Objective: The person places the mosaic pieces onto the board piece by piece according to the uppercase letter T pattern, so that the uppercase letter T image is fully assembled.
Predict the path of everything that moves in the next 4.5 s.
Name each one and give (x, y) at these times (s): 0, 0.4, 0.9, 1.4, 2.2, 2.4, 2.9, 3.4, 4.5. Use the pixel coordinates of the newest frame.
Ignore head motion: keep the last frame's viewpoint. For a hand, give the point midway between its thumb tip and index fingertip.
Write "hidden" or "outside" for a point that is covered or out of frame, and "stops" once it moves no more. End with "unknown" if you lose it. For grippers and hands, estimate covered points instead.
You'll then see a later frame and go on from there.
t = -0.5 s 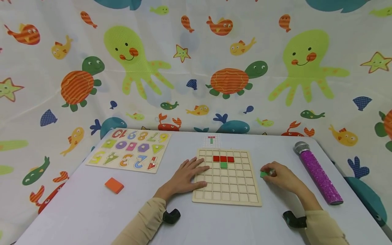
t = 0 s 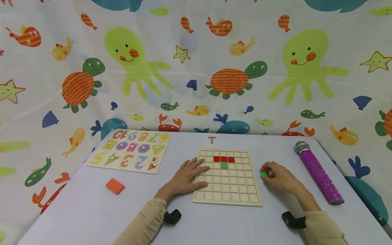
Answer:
green square mosaic tile: (263, 175) (263, 175) (260, 173) (253, 168) (243, 168) (241, 168) (232, 168) (228, 170) (225, 172)
right hand: (260, 176) (259, 176) (258, 172) (252, 167) (241, 166) (240, 167) (232, 167) (227, 169) (224, 170)

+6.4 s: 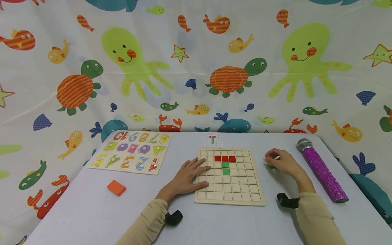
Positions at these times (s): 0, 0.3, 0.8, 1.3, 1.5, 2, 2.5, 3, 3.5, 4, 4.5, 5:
green square mosaic tile: (270, 166) (270, 166) (270, 166) (270, 166) (270, 166) (269, 164) (267, 164) (266, 164) (261, 164) (251, 163) (244, 166) (241, 168)
right hand: (263, 159) (266, 160) (268, 161) (268, 163) (267, 164) (266, 165) (263, 165) (262, 165) (259, 160) (250, 160) (243, 164) (237, 166)

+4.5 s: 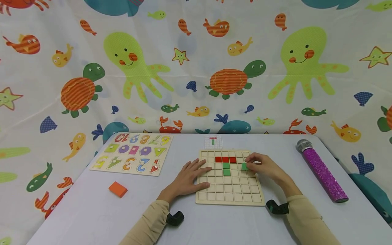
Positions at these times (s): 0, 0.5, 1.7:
green square mosaic tile: (244, 167) (241, 168) (229, 178)
right hand: (243, 164) (238, 166) (227, 176)

